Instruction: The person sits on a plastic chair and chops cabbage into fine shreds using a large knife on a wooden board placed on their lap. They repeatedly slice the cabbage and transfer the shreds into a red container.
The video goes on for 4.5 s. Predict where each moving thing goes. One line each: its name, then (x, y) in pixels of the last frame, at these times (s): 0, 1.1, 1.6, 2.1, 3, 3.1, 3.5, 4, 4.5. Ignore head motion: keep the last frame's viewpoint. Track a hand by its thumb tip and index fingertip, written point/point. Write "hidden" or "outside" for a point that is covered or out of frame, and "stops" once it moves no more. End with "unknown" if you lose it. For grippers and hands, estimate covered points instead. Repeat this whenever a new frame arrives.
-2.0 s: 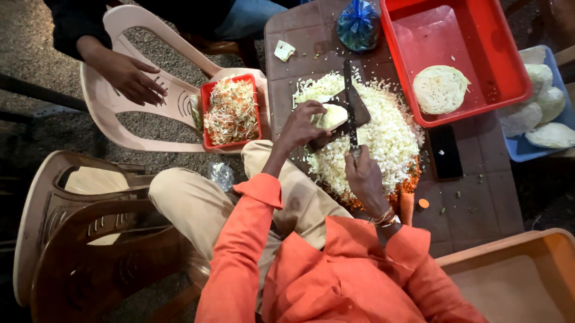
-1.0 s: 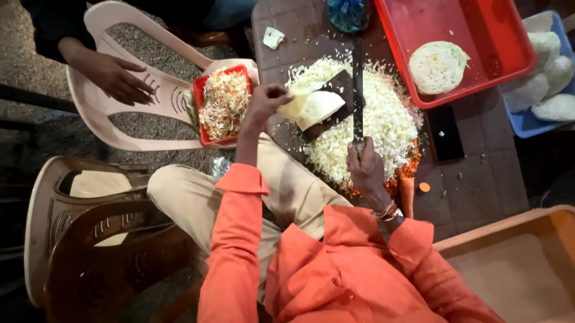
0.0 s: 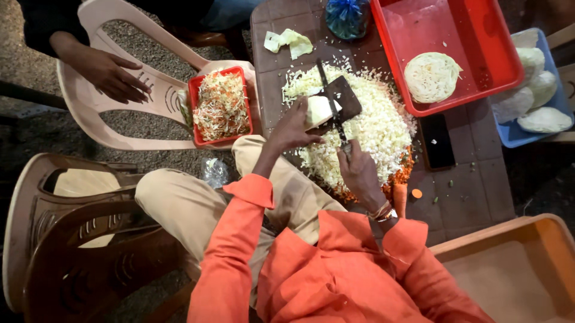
large knife: (332, 106) (316, 100) (315, 102) (312, 104) (325, 106) (324, 107) (370, 104) (339, 115) (329, 107)
cabbage wedge: (321, 110) (327, 111) (323, 109) (326, 110) (339, 111) (339, 111) (332, 109) (320, 106) (321, 107)
small pale cabbage chunk: hidden hidden hidden (304, 113) (290, 72) (291, 71) (279, 66) stops
left hand: (321, 140)/(304, 97) (321, 130)/(308, 100) (317, 128)/(305, 99) (308, 126)/(298, 97) (291, 88)/(275, 62) (287, 82)/(278, 55) (317, 109)/(342, 90) (320, 119)/(318, 94) (320, 115)/(323, 102)
right hand: (338, 150)/(347, 145) (329, 137)/(339, 128) (326, 136)/(335, 126) (326, 143)/(332, 131) (334, 141)/(342, 136) (334, 142)/(342, 141) (353, 144)/(356, 148) (337, 150)/(344, 152) (329, 149)/(342, 138)

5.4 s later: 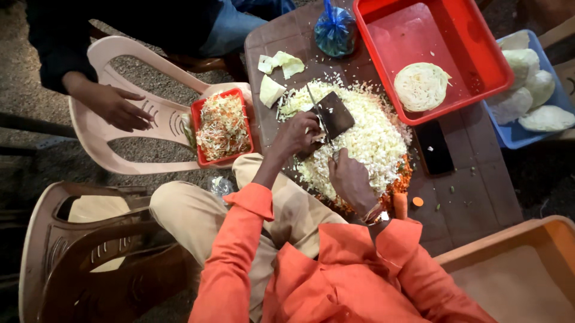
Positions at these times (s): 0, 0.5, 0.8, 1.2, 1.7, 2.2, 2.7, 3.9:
right hand: (330, 160)/(342, 160) (326, 153)/(335, 147) (328, 150)/(338, 146) (332, 159)/(344, 157) (324, 150)/(334, 144) (329, 155)/(340, 154) (327, 156)/(336, 152) (318, 152)/(329, 146)

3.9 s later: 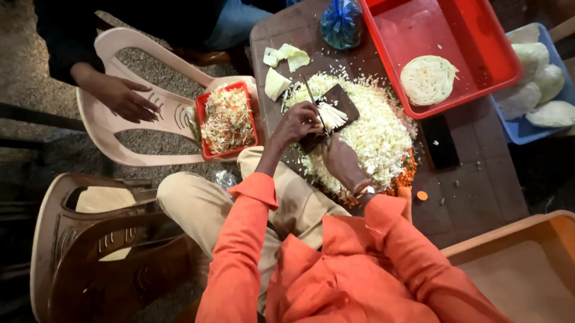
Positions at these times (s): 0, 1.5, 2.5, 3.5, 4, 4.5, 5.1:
large knife: (315, 106) (315, 108) (313, 110) (306, 111) stops
left hand: (317, 126)/(317, 123) (317, 125)/(314, 122) (308, 125)/(310, 123) (310, 129)/(311, 127) (306, 127)/(308, 125) stops

